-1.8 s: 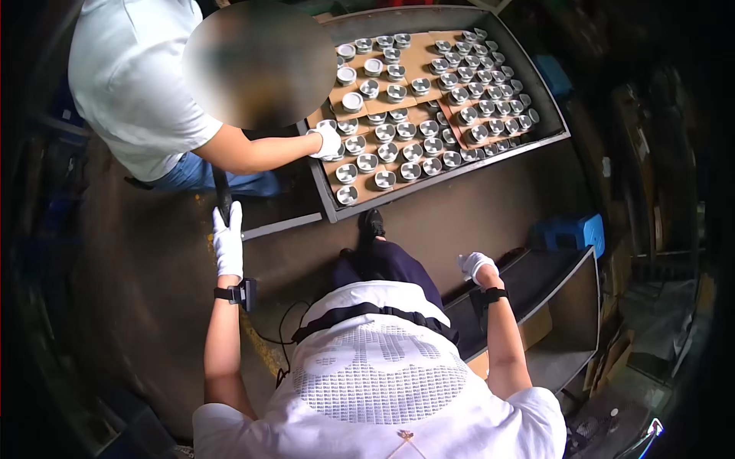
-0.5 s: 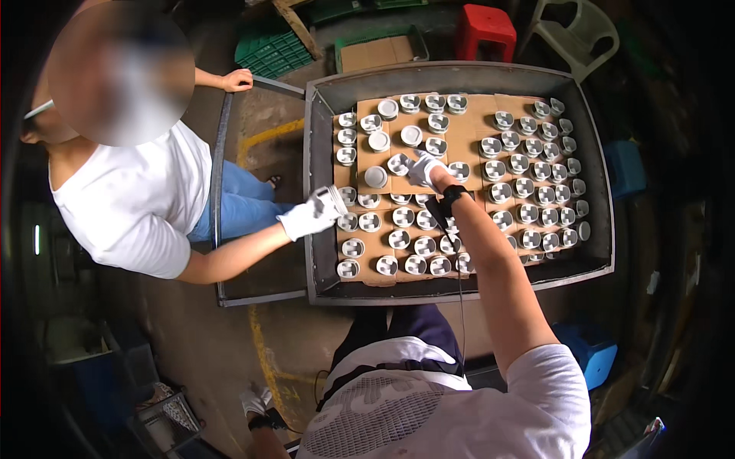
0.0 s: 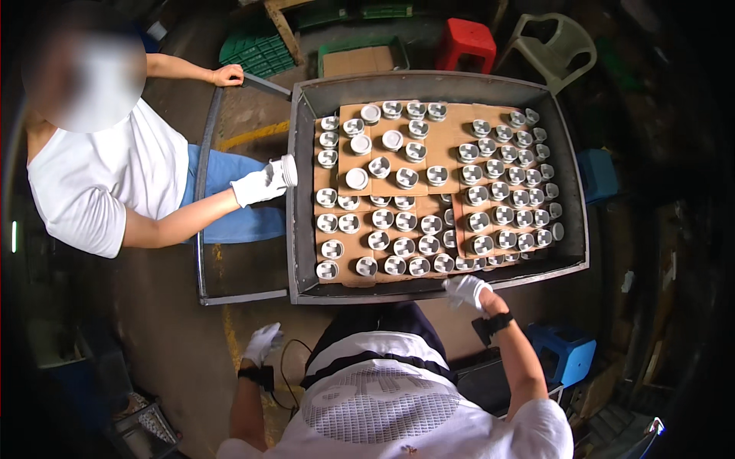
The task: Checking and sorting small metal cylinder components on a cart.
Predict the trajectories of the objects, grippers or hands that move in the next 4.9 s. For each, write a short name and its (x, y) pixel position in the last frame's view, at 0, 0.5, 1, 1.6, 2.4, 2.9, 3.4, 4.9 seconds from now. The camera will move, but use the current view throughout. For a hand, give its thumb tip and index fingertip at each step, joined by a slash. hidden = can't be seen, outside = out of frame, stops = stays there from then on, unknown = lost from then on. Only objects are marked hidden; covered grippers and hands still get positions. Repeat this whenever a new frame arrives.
left hand: (275, 324)/(279, 328) (293, 300)/(299, 293) (124, 359)/(134, 322) unknown
right hand: (445, 289)/(450, 295) (451, 315)/(449, 323) (439, 427)/(441, 388) outside (605, 429)/(598, 444) (621, 439)/(602, 454) unknown

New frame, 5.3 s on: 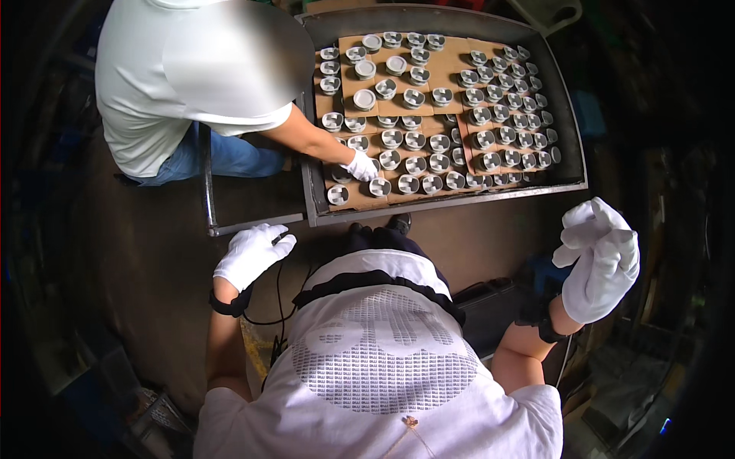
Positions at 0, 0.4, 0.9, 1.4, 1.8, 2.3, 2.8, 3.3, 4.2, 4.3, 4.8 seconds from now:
small metal piston: (338, 195) (338, 195) (338, 195) (338, 195) (338, 195) (338, 195) (337, 178) (337, 181) (334, 183) (335, 180) (338, 188)
left hand: (292, 242)/(283, 233) (290, 243)/(283, 230) (311, 240)/(304, 230) (331, 242)/(324, 232) (369, 224)/(357, 219) (367, 189)/(362, 194) (354, 175)/(346, 176) (350, 180)/(346, 183) (346, 180)/(344, 186) (348, 177)/(346, 183) (354, 191)/(351, 195)
right hand: (621, 245)/(593, 200) (613, 262)/(587, 224) (590, 301)/(574, 274) (578, 309)/(566, 294) (607, 295)/(594, 286) (619, 265)/(608, 255) (598, 228)/(586, 233) (559, 191)/(552, 203) (560, 174)/(553, 182) (562, 177)/(556, 185) (550, 169)/(546, 183)

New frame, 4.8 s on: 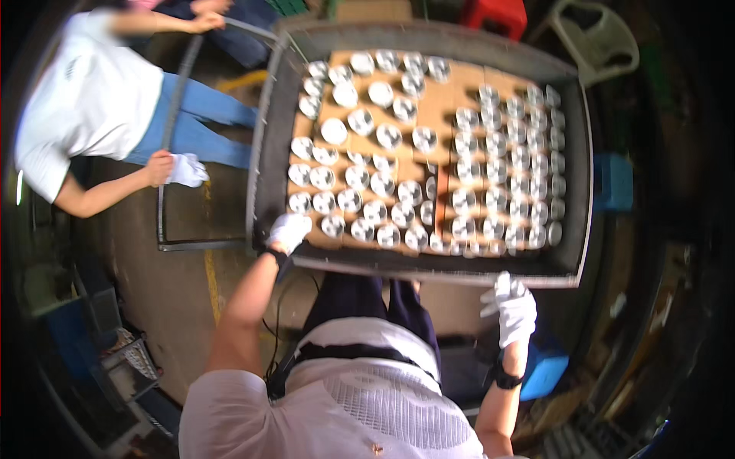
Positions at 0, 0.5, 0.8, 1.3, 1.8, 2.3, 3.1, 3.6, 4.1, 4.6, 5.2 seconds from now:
left hand: (307, 224)/(306, 226) (297, 254)/(294, 257) (294, 271)/(292, 273) (297, 289)/(295, 290) (299, 293)/(297, 292) (308, 298)/(305, 296) (311, 305)/(309, 304) (315, 303)/(312, 304) (314, 306)/(310, 309) (316, 305)/(312, 307) (319, 307)/(315, 312)
right hand: (503, 278)/(494, 291) (499, 265)/(500, 257) (501, 252)/(501, 254) (498, 257)/(496, 256) (486, 255)/(487, 250) (489, 250)/(489, 248) (491, 251)/(495, 253) (492, 260)/(494, 257) (492, 259)/(494, 261) (488, 263)/(492, 266) (490, 262)/(494, 268)

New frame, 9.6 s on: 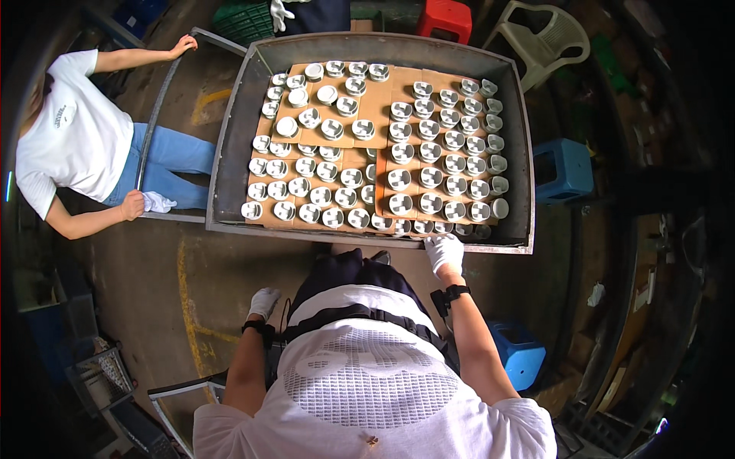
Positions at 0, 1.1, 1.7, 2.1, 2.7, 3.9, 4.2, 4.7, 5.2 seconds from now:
left hand: (279, 292)/(275, 299) (272, 304)/(270, 307) (268, 262)/(267, 263) (271, 293)/(272, 293) (362, 211)/(356, 213) (377, 167)/(374, 155) (351, 214)/(346, 210) (332, 236)/(327, 228) (338, 233)/(343, 213)
right hand: (430, 239)/(432, 243) (428, 242)/(432, 245) (433, 246)/(438, 253) (444, 232)/(449, 241) (454, 232)/(457, 238) (449, 233)/(455, 245) (450, 232)/(454, 245) (453, 228)/(456, 236) (383, 251)/(372, 227)

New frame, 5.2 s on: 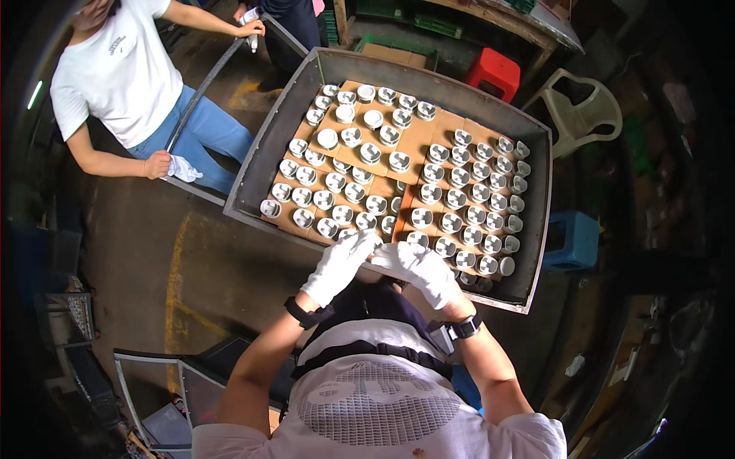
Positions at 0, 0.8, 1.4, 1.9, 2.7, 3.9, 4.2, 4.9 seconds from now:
white work glove: (416, 266) (390, 278) (389, 276) (391, 285) (395, 276) (361, 276) (376, 293) (447, 312)
left hand: (359, 253)/(369, 236) (340, 225)/(349, 210) (341, 207)/(349, 214) (353, 206)/(362, 212) (358, 226)/(351, 201) (327, 233)/(328, 213) (349, 253)/(357, 232) (431, 297)/(442, 279)
right hand: (401, 280)/(395, 255) (362, 252)/(353, 250) (354, 261)/(351, 254) (352, 280)/(347, 251) (385, 279)/(372, 262) (369, 297)/(382, 290) (394, 304)/(414, 315) (483, 287)/(476, 284)

